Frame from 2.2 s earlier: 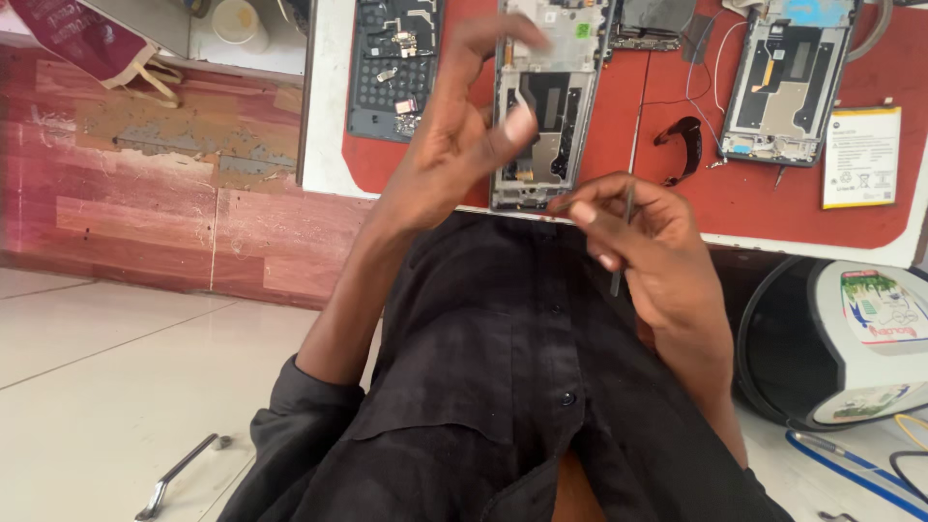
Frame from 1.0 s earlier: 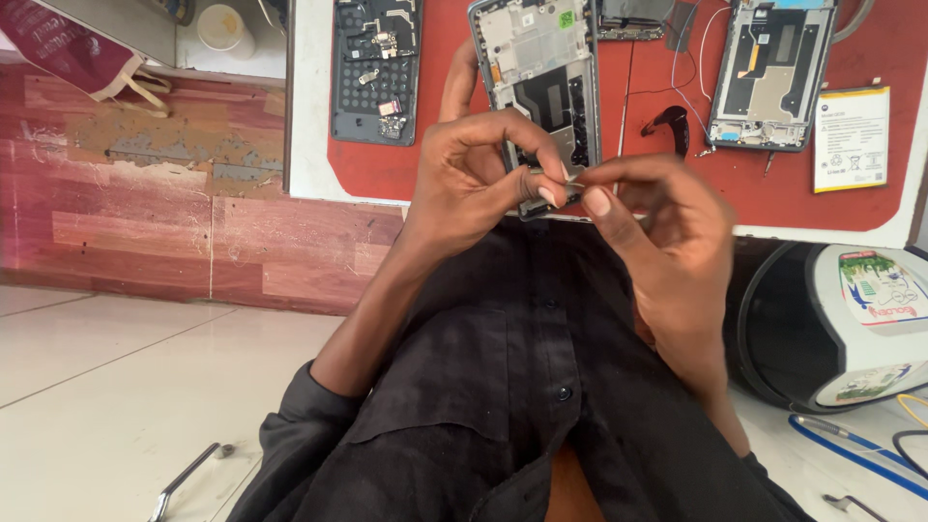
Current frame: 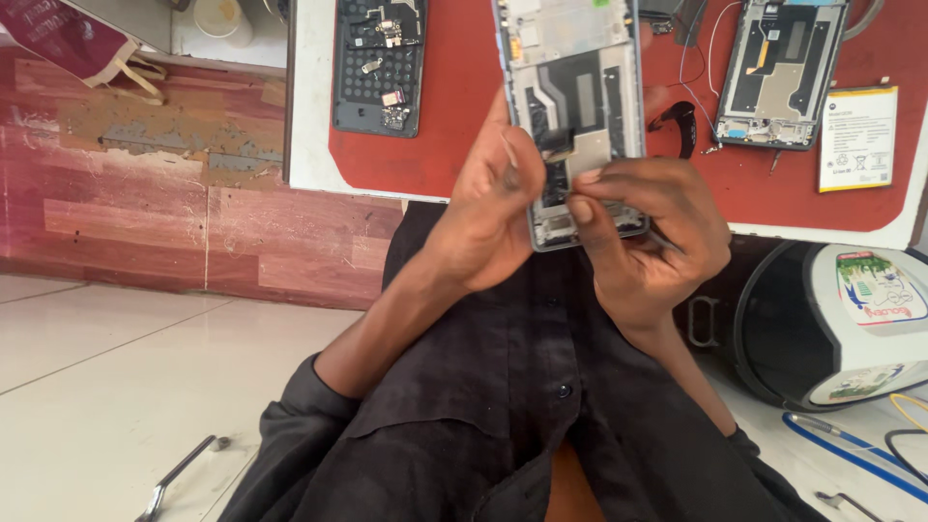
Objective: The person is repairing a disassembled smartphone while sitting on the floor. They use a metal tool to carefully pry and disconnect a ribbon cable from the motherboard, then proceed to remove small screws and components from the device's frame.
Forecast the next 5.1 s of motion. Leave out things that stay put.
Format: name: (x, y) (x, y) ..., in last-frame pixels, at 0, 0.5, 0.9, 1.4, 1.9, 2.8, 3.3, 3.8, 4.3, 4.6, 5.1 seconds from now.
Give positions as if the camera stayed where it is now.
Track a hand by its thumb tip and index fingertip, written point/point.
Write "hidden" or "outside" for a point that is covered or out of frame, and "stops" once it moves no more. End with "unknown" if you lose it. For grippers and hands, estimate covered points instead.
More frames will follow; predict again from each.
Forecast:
blue-edged phone frame with black ribbon cable: (574, 104) (590, 110) (598, 118) (608, 126) (609, 127) (603, 123) (601, 123) (607, 128) (604, 127) (606, 128) (596, 125)
metal tweezers: hidden (670, 282) (672, 283) (676, 274) (673, 277) (659, 261) (653, 262) (658, 265) (656, 269) (657, 272) (652, 279)
small black phone component: (571, 194) (534, 274) (530, 275) (526, 275) (524, 274) (508, 266) (506, 264) (512, 267) (512, 267) (513, 266) (507, 261)
left hand: (538, 158)/(555, 59) (481, 121)/(567, 24) (492, 163)/(545, 48) (518, 175)/(562, 62) (520, 163)/(560, 65) (514, 126)/(569, 42) (512, 128)/(572, 52) (518, 137)/(569, 47) (510, 126)/(568, 42) (514, 119)/(563, 57) (515, 118)/(563, 39)
right hand: (568, 199)/(590, 188) (556, 278)/(576, 257) (553, 293)/(568, 264) (544, 289)/(562, 266) (542, 289)/(561, 266) (540, 271)/(531, 261) (533, 269)/(538, 261) (534, 269)/(547, 260) (532, 264)/(548, 261) (535, 264)/(552, 259) (550, 272)/(529, 252)

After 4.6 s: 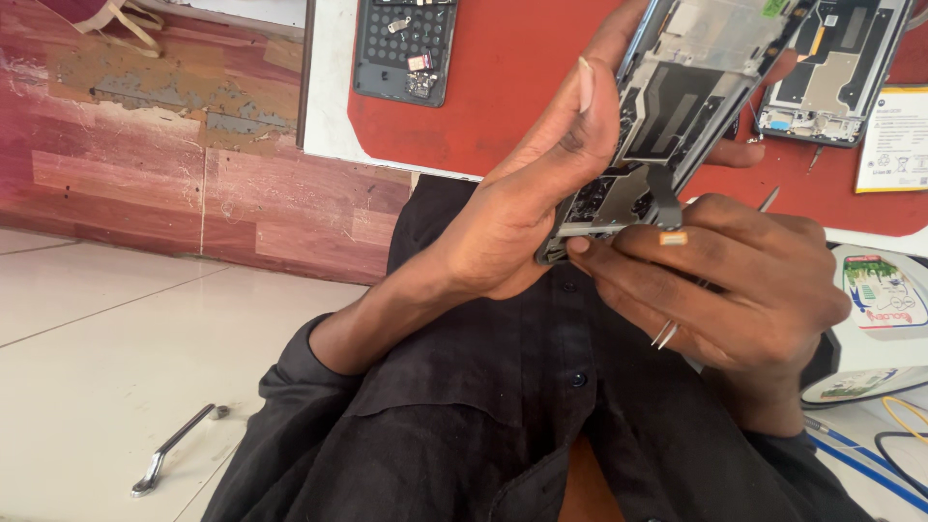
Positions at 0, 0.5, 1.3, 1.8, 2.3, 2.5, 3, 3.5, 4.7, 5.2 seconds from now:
blue-edged phone frame with black ribbon cable: (679, 109) (665, 105) (663, 89) (667, 90) (658, 94) (655, 95) (630, 75) (544, 89) (544, 78) (561, 73)
metal tweezers: (716, 268) (713, 275) (684, 281) (670, 264) (677, 265) (678, 269) (671, 274) hidden hidden hidden
left hand: (585, 91)/(631, 28) (583, 91)/(631, 7) (585, 120)/(623, 29) (584, 115)/(611, 46) (580, 107)/(610, 45) (578, 107)/(598, 34) (544, 141)/(588, 14) (507, 220)/outside (498, 256)/(509, 37) (504, 208)/(517, 1)
right hand: (578, 252)/(600, 248) (596, 262)/(579, 240) (567, 257)/(586, 234) (560, 250)/(585, 227) (562, 257)/(575, 226) (568, 260)/(570, 228) (568, 248)/(585, 225) (590, 218)/(620, 183) (574, 201)/(595, 178) (557, 203)/(549, 188)

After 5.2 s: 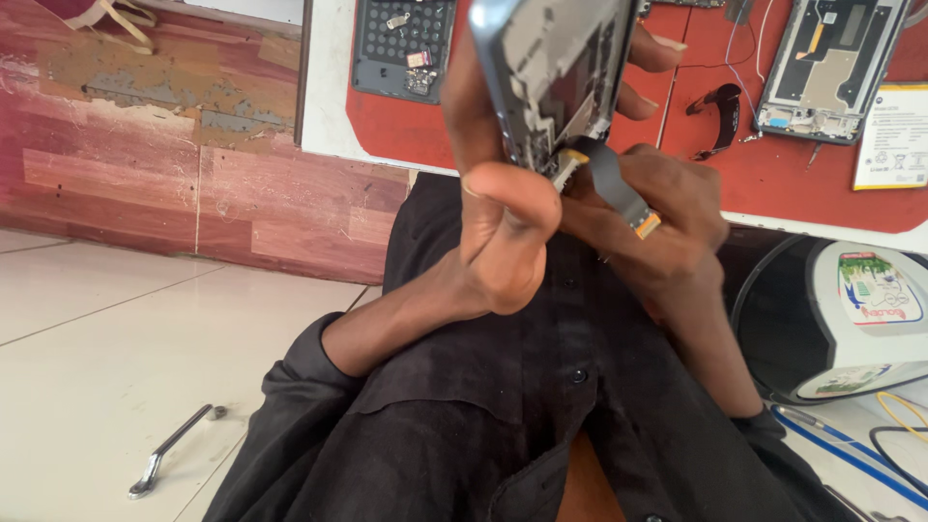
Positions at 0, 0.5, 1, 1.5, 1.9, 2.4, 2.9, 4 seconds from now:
blue-edged phone frame with black ribbon cable: (563, 73) (524, 74) (522, 61) (568, 64) (574, 67) (586, 77) (575, 74) (606, 80)
metal tweezers: hidden hidden (707, 185) (753, 242) (711, 288) (740, 232) (713, 232) (722, 227)
left hand: (505, 207)/(518, 0) (473, 192)/outside (471, 173)/outside (509, 199)/(533, 1) (543, 191)/outside (543, 192)/(540, 11) (515, 163)/(524, 16) (548, 190)/(552, 46)
right hand: (556, 204)/(548, 188) (655, 176)/(689, 157) (643, 166)/(638, 155) (659, 273)/(655, 223) (604, 287)/(610, 252) (621, 242)/(639, 209) (641, 267)/(630, 226) (655, 267)/(648, 222)

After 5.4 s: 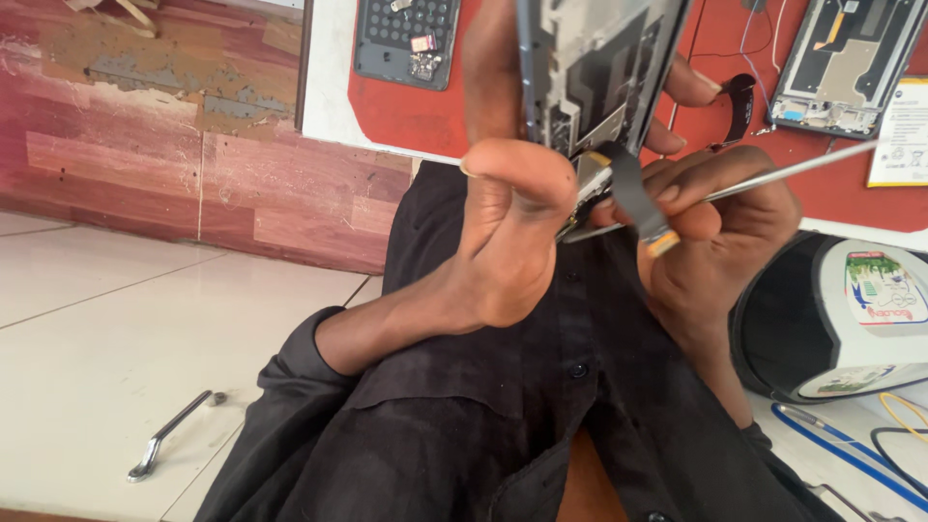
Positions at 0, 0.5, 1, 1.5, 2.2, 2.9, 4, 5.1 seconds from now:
blue-edged phone frame with black ribbon cable: (606, 73) (621, 78) (588, 53) (572, 70) (572, 77) (620, 76) (631, 90) (647, 90)
metal tweezers: (721, 191) (722, 200) (720, 167) (719, 179) (718, 249) (757, 237) (751, 248) (753, 243)
left hand: (515, 189)/(543, 19) (559, 177)/(572, 28) (532, 121)/(587, 43) (472, 72)/(576, 34) (469, 54)/outside (514, 180)/(551, 61) (574, 183)/(561, 41) (558, 187)/(585, 26)
right hand: (693, 236)/(671, 206) (662, 216)/(657, 200) (687, 185)/(659, 189) (673, 182)/(658, 177) (687, 268)/(671, 233) (726, 263)/(715, 234) (711, 285)/(695, 243) (693, 257)/(684, 228)

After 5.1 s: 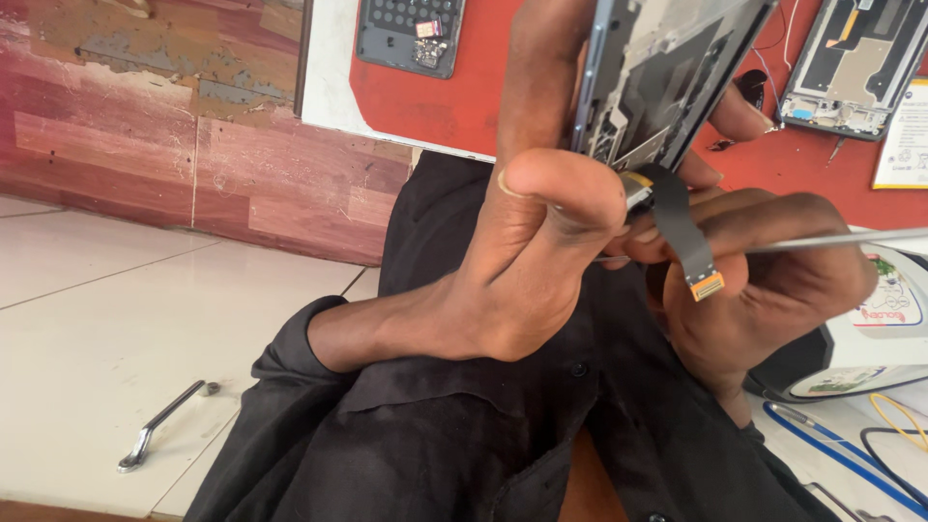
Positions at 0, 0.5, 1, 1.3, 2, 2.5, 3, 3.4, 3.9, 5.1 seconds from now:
blue-edged phone frame with black ribbon cable: (667, 84) (667, 78) (648, 77) (652, 73) (652, 65) (634, 46) (644, 43) (643, 52) (634, 55) hidden
metal tweezers: (768, 246) (762, 231) (748, 199) (751, 216) (744, 186) (724, 158) (744, 175) (741, 183) (720, 177) (789, 276)
left hand: (572, 185)/(601, 17) (577, 183)/(606, 27) (574, 165)/(592, 29) (564, 185)/(590, 43) (573, 168)/(591, 20) (568, 135)/outside (557, 146)/(595, 8) (573, 146)/outside (585, 122)/(603, 0) unknown
right hand: (707, 260)/(695, 229) (695, 225)/(671, 221) (683, 211)/(664, 222) (703, 247)/(674, 225) (676, 176)/(667, 193) (654, 159)/(644, 170) (687, 176)/(666, 183) (666, 173)/(656, 194) (654, 168)/(647, 183) (741, 301)/(738, 254)

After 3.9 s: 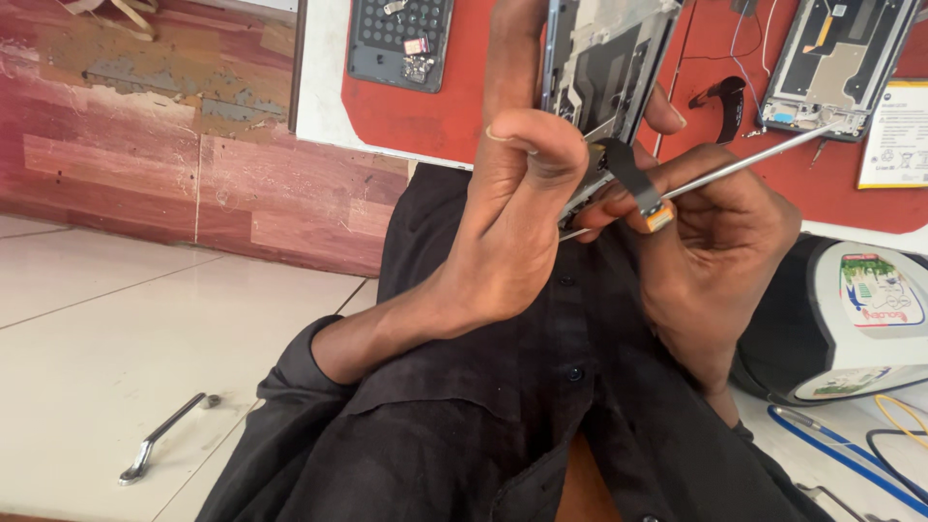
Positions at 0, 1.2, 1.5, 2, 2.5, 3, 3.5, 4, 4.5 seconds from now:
metal tweezers: (696, 184) (764, 277) (767, 298) (731, 378) (701, 332) (631, 289) (668, 300) (639, 304) (641, 316)
right hand: (634, 176)/(628, 190) (717, 302)/(717, 257) (691, 316)/(701, 268) (622, 359)/(635, 317) (618, 250)/(649, 254) (584, 234)/(599, 223) (634, 231)/(670, 244) (576, 242)/(608, 244) (576, 266)/(590, 247)

